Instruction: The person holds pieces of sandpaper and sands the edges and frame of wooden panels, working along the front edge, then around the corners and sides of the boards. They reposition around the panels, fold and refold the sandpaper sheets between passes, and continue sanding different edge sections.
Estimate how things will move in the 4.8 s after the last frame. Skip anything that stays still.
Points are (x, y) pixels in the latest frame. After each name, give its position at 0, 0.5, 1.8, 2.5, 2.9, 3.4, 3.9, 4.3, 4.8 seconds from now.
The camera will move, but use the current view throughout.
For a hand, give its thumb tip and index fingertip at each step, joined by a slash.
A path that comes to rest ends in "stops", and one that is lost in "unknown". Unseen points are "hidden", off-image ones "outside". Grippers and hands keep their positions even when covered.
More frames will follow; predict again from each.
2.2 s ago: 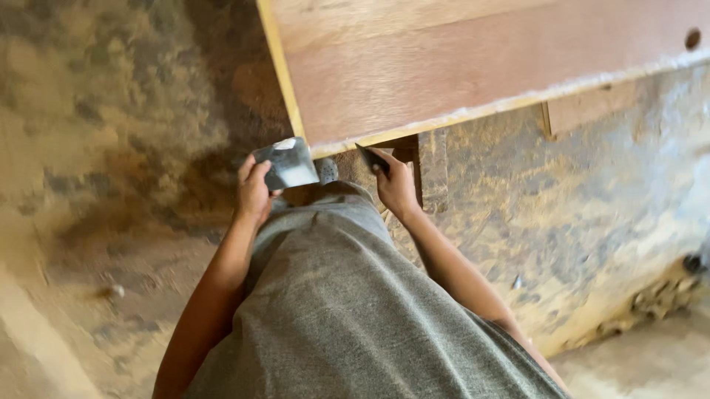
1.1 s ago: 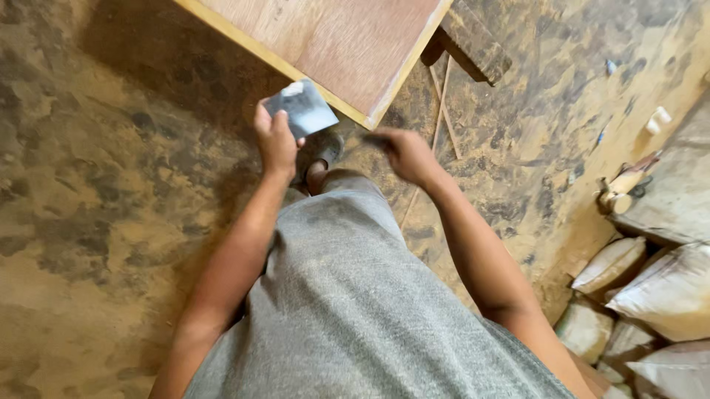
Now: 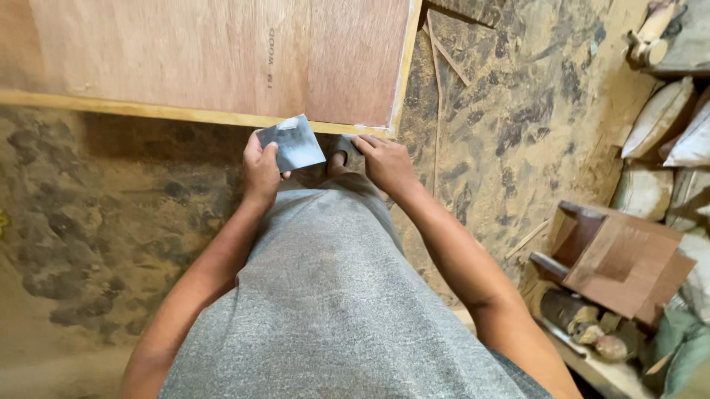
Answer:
square metal scraper blade: (292, 144) (266, 134) (245, 130) (239, 133) (248, 130) (259, 130) (284, 131) (314, 136) (310, 135)
thin metal scraper blade: (353, 149) (327, 134) (339, 140) (321, 132) (301, 143) (361, 136) (354, 160) (383, 166) (390, 154)
left hand: (274, 142)/(279, 134) (246, 134)/(251, 125) (224, 131)/(230, 121) (217, 134)/(222, 125) (226, 132)/(230, 120) (238, 127)/(245, 120) (264, 127)/(271, 118) (299, 130)/(305, 121) (297, 127)/(303, 120)
right hand: (368, 151)/(352, 137) (331, 151)/(323, 130) (348, 149)/(335, 134) (328, 149)/(318, 130) (303, 153)/(293, 138) (361, 147)/(355, 131) (362, 177)/(356, 158) (383, 170)/(377, 167) (388, 160)/(390, 154)

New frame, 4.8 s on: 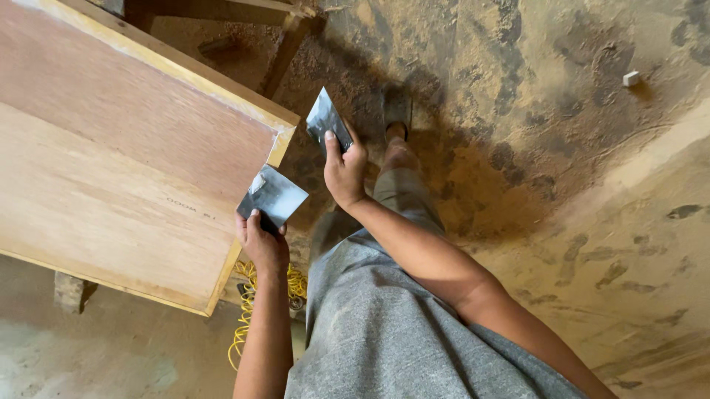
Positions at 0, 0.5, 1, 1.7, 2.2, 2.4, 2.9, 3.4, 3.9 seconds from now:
square metal scraper blade: (272, 197) (254, 201) (252, 195) (264, 207) (296, 236) (295, 258) (274, 285) (240, 264) (243, 278)
thin metal scraper blade: (327, 121) (322, 140) (322, 128) (301, 162) (281, 192) (267, 261) (270, 267) (263, 297) (239, 235)
left hand: (255, 212)/(252, 202) (235, 211)/(233, 200) (233, 208)/(232, 196) (247, 221)/(243, 209) (286, 252)/(281, 240) (276, 266)/(278, 253) (254, 287)/(262, 279) (212, 269)/(227, 259) (228, 287)/(237, 281)
right hand: (330, 132)/(330, 116) (328, 151)/(326, 128) (332, 131)/(324, 109) (316, 136)/(303, 116) (292, 195)/(270, 184) (275, 256)/(254, 258) (269, 267)/(253, 262) (266, 293)/(253, 298) (239, 231)/(233, 230)

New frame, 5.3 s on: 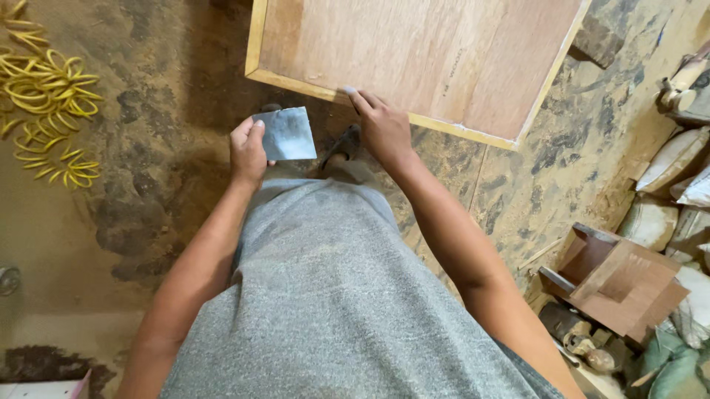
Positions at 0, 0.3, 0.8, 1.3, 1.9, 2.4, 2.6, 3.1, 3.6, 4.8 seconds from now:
square metal scraper blade: (284, 134) (267, 133) (253, 135) (225, 140) (218, 139) (244, 131) (244, 128) (255, 117) (245, 117) (249, 117)
thin metal scraper blade: (351, 95) (328, 96) (308, 92) (279, 82) (318, 94) (345, 102) (357, 104) (381, 105) (345, 98) (381, 121)
left hand: (259, 122)/(275, 118) (241, 121)/(256, 120) (225, 123)/(240, 123) (192, 133)/(206, 128) (184, 133)/(197, 133) (212, 122)/(227, 120) (214, 115)/(229, 115) (224, 102)/(241, 102) (213, 103)/(229, 101) (216, 105)/(231, 104)
right hand: (361, 118)/(352, 99) (335, 122)/(322, 94) (304, 111)/(295, 87) (274, 106)/(263, 81) (319, 119)/(313, 94) (339, 123)/(331, 99) (350, 127)/(344, 104) (370, 128)/(366, 106) (336, 119)/(327, 97) (383, 129)/(374, 115)

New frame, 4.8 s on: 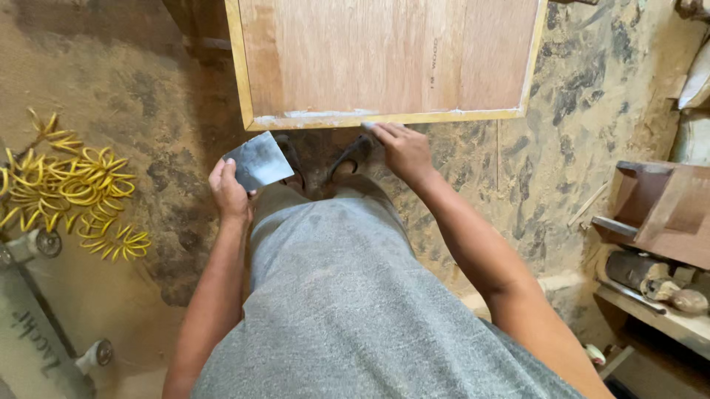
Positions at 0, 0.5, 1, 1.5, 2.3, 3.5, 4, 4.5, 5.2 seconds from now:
square metal scraper blade: (259, 162) (253, 163) (240, 169) (232, 185) (277, 145) (100, 75) (167, 79) (215, 75) (239, 88)
thin metal scraper blade: (377, 131) (400, 117) (308, 115) (250, 122) (321, 133) (258, 121) (264, 128) (283, 134) (222, 117)
left hand: (228, 160)/(240, 156) (223, 161)/(237, 154) (210, 173)/(220, 165) (203, 194)/(211, 184) (263, 153)/(256, 140) (68, 71)/(71, 54) (139, 67)/(149, 54) (195, 58)/(206, 49) (249, 71)/(264, 73)
right hand: (382, 138)/(369, 127) (413, 128)/(396, 114) (325, 113)/(316, 102) (274, 130)/(254, 122) (332, 146)/(321, 125) (273, 138)/(268, 108) (266, 141)/(265, 116) (282, 139)/(279, 118) (244, 133)/(221, 97)

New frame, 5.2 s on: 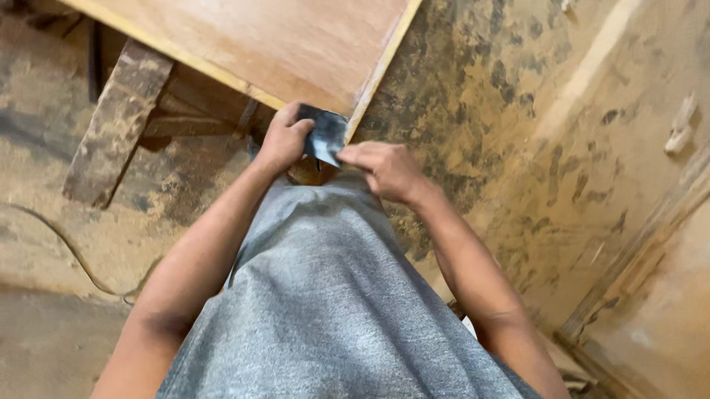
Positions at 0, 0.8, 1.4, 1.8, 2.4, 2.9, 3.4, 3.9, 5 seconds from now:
square metal scraper blade: (322, 134) (285, 127) (290, 133) (325, 129) (283, 95) (253, 132) (268, 138) (273, 109) (268, 87)
thin metal scraper blade: (349, 164) (369, 109) (351, 140) (355, 178) (356, 147) (352, 139) (327, 153) (330, 164) (332, 158)
left hand: (314, 118)/(320, 108) (268, 127)/(269, 115) (273, 128)/(276, 119) (306, 121)/(312, 113) (264, 93)/(247, 73) (236, 130)/(235, 116) (252, 133)/(252, 121) (258, 101)/(258, 86) (256, 76)/(259, 60)
right hand: (367, 156)/(337, 156) (369, 113)/(358, 104) (359, 150)/(350, 133) (358, 186)/(351, 170) (362, 156)/(359, 140) (356, 155)/(352, 138) (337, 166)/(331, 151) (330, 167)/(330, 166) (330, 167)/(335, 149)

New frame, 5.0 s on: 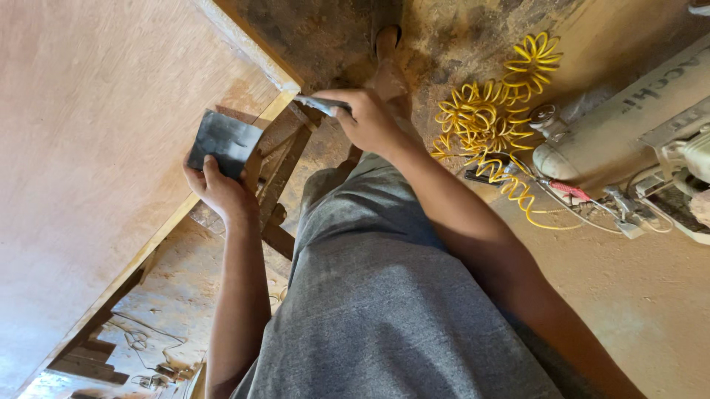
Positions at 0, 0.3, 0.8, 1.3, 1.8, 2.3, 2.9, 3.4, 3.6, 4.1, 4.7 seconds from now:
square metal scraper blade: (224, 145) (221, 141) (215, 144) (215, 146) (218, 137) (213, 151) (278, 145) (265, 168) (264, 181) (279, 192) (280, 191)
thin metal scraper blade: (322, 105) (322, 97) (336, 87) (342, 104) (309, 95) (318, 96) (323, 154) (300, 177) (272, 103) (291, 105) (295, 109)
left hand: (207, 158)/(195, 146) (205, 153)/(194, 143) (198, 156)/(185, 144) (199, 160)/(188, 149) (202, 152)/(189, 140) (200, 166)/(188, 156) (265, 158)/(260, 147) (261, 179)/(250, 173) (262, 194)/(252, 190) (279, 205)/(271, 201) (280, 204)/(270, 200)
right hand: (332, 112)/(313, 96) (324, 112)/(323, 86) (338, 90)/(327, 62) (353, 110)/(333, 90) (308, 103)/(316, 79) (326, 97)/(318, 74) (332, 157)/(304, 140) (297, 162)/(288, 173) (274, 100)/(261, 105) (303, 91)/(289, 94) (307, 99)/(287, 101)

